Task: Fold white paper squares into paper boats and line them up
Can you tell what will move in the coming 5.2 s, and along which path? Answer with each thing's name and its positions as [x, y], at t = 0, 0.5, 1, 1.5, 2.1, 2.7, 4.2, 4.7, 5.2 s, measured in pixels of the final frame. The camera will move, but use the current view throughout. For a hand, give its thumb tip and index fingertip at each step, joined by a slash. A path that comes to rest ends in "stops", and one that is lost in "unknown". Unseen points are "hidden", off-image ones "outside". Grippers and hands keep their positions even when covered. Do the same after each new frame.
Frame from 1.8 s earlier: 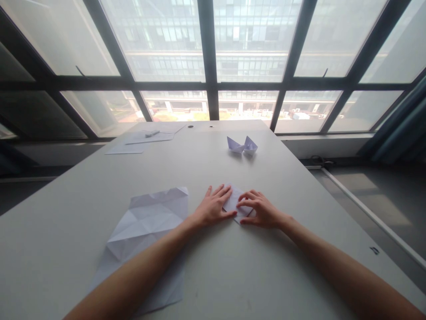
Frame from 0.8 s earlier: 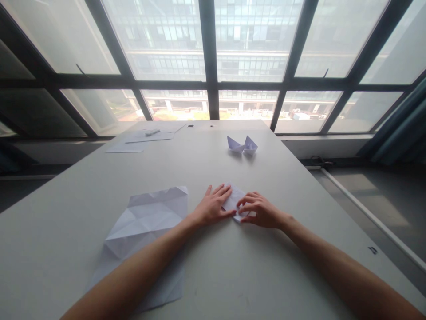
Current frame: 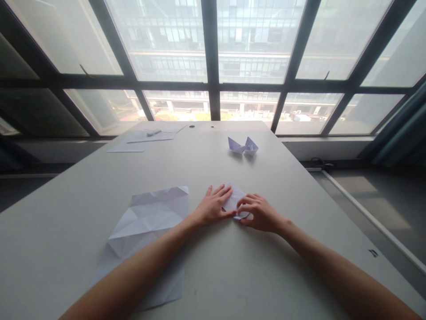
folded white paper: [236, 203] [236, 203] [235, 202] [235, 202] [234, 202] [234, 203] [238, 200] [246, 202] [241, 203]
right hand: [241, 220]/[240, 218] [240, 220]/[239, 216] [239, 217]/[239, 215] [238, 226]/[239, 215] [236, 222]/[236, 211] [240, 219]/[235, 212] [254, 188]/[253, 197] [262, 191]/[259, 187] [245, 205]/[241, 193]

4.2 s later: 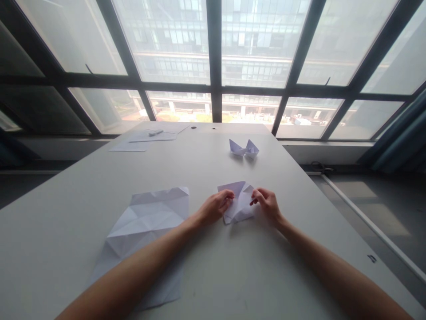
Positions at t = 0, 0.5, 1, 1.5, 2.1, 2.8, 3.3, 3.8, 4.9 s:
folded white paper: [238, 202] [245, 205] [241, 205] [241, 207] [240, 211] stops
left hand: [230, 201]/[236, 197] [230, 204]/[240, 203] [233, 213]/[243, 201] [237, 217]/[242, 202] [236, 217]/[241, 199] unknown
right hand: [254, 190]/[253, 200] [262, 194]/[259, 190] [245, 207]/[241, 195] [244, 208]/[245, 190] [243, 211]/[243, 191] [252, 201]/[252, 188] [252, 201]/[251, 189] [252, 200]/[251, 188] [245, 204]/[246, 189]

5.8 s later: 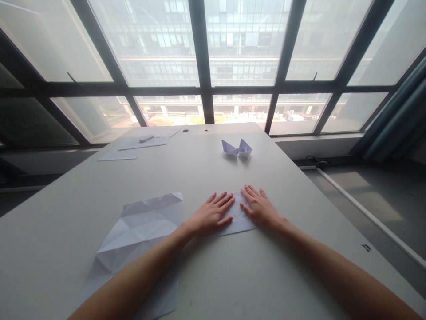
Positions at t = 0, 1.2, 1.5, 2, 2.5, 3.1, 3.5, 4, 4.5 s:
right hand: [241, 205]/[241, 190] [250, 197]/[249, 185] [250, 197]/[249, 185] [253, 193]/[249, 182] [242, 202]/[240, 207] [242, 205]/[236, 202] [241, 206]/[235, 207] [243, 203]/[238, 203] [234, 217]/[232, 195]

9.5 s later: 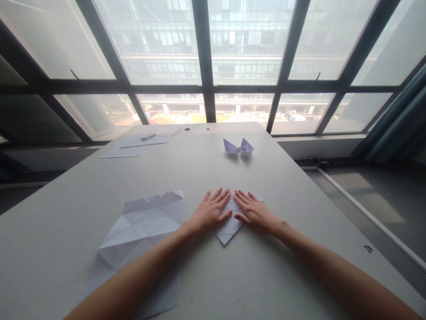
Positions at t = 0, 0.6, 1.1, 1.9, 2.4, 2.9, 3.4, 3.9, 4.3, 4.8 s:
left hand: [232, 212]/[232, 193] [232, 212]/[231, 193] [232, 211]/[229, 192] [231, 209]/[232, 193] [230, 208]/[226, 187] [232, 211]/[230, 193] stops
right hand: [234, 216]/[232, 195] [237, 211]/[240, 191] [238, 210]/[240, 191] [237, 210]/[235, 194] [237, 211]/[235, 194] [238, 209]/[240, 190] [239, 207]/[241, 190] [238, 211]/[233, 192] [237, 214]/[230, 199] [238, 213]/[230, 203]

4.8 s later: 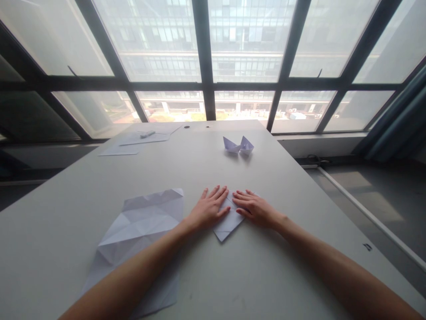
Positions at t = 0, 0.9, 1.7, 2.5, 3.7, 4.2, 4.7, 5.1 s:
right hand: [237, 211]/[230, 201] [237, 210]/[230, 208] [250, 197]/[244, 198] [243, 203]/[238, 205] [240, 203]/[236, 201] [241, 203]/[236, 201] [242, 204]/[233, 203] [242, 207]/[236, 210]

